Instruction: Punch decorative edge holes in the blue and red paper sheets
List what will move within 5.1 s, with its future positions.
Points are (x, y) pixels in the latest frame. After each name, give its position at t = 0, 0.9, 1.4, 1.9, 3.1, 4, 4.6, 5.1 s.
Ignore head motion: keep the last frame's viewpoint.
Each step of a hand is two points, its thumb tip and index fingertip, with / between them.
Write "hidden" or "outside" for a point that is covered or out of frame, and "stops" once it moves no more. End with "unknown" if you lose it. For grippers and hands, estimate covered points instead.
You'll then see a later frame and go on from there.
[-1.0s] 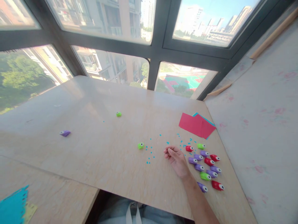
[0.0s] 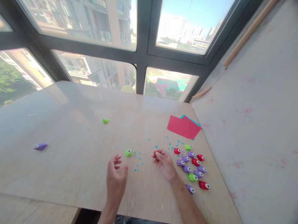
green craft punch: (129, 152) (128, 154) (108, 152) (113, 152) (114, 151) (116, 153) (103, 154) (106, 153)
red paper sheet: (180, 126) (180, 126) (177, 124) (178, 124) hidden (152, 148) (139, 165) (156, 154)
left hand: (126, 162)/(119, 156) (129, 156)/(129, 151) (108, 155)/(110, 151) (109, 153)/(115, 150) (111, 151)/(115, 150) (114, 154)/(115, 151) (102, 154)/(105, 150) (105, 153)/(108, 150)
right hand: (157, 153)/(155, 153) (170, 133)/(169, 131) (173, 130)/(176, 131) (174, 131)/(177, 131) unknown

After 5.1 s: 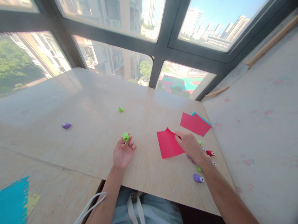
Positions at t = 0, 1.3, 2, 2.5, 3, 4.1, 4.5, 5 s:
green craft punch: (126, 137) (129, 137) (130, 137) (141, 141) (147, 151) stops
red paper sheet: (170, 144) (176, 130) (173, 137) (186, 137) (164, 139) stops
left hand: (124, 137)/(127, 135) (127, 137)/(130, 135) (128, 137)/(131, 135) (142, 144)/(140, 139) (146, 153)/(149, 148) stops
right hand: (177, 135)/(174, 138) (184, 124)/(181, 126) (181, 130)/(178, 129) (194, 134)/(192, 133) (172, 135)/(170, 137) stops

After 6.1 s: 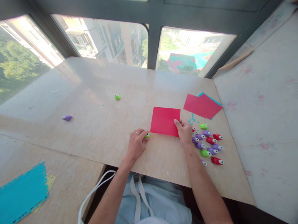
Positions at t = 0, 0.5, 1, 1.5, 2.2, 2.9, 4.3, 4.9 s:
red paper sheet: (166, 121) (164, 123) (163, 124) (162, 124) (160, 125) stops
right hand: (175, 120)/(173, 121) (173, 120)/(171, 121) (172, 121)/(171, 122) (171, 121)/(170, 122) (169, 122)/(167, 123) stops

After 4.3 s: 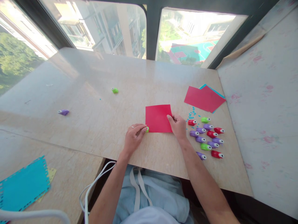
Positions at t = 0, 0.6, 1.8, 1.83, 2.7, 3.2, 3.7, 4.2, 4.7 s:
green craft punch: (146, 129) (145, 129) (147, 130) (147, 130) (146, 131) (146, 132) (145, 130) (145, 129) (139, 127)
left hand: (146, 129)/(147, 127) (143, 126)/(144, 126) (150, 126)/(141, 131) (150, 126)/(141, 131) (150, 128)/(141, 132) (151, 128)/(141, 132) (149, 127)/(142, 134) (146, 134)/(146, 127) (141, 130)/(139, 125)

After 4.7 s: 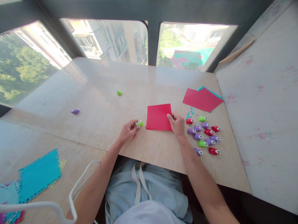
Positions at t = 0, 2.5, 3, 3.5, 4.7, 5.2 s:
green craft punch: (140, 124) hidden hidden (186, 126) stops
red paper sheet: (159, 118) (158, 116) (159, 114) (160, 111) (173, 111) (164, 115)
left hand: (142, 127)/(140, 123) (190, 128)/(190, 128) unknown
right hand: (169, 115)/(167, 116) (177, 116)/(174, 121) unknown

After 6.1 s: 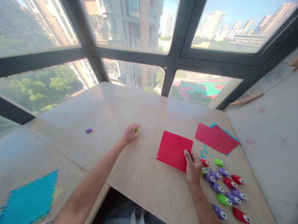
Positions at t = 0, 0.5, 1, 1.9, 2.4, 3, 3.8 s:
green craft punch: (136, 130) (144, 150) (149, 157) (152, 157) stops
left hand: (138, 132)/(141, 127) (145, 152)/(148, 146) (146, 159)/(150, 155) (150, 160)/(154, 156) (151, 160)/(155, 155) (151, 159)/(153, 154) (150, 159)/(152, 154)
right hand: (186, 151)/(185, 155) (185, 151)/(186, 159) (182, 148)/(185, 158) (180, 148)/(178, 150) (182, 148)/(180, 151) stops

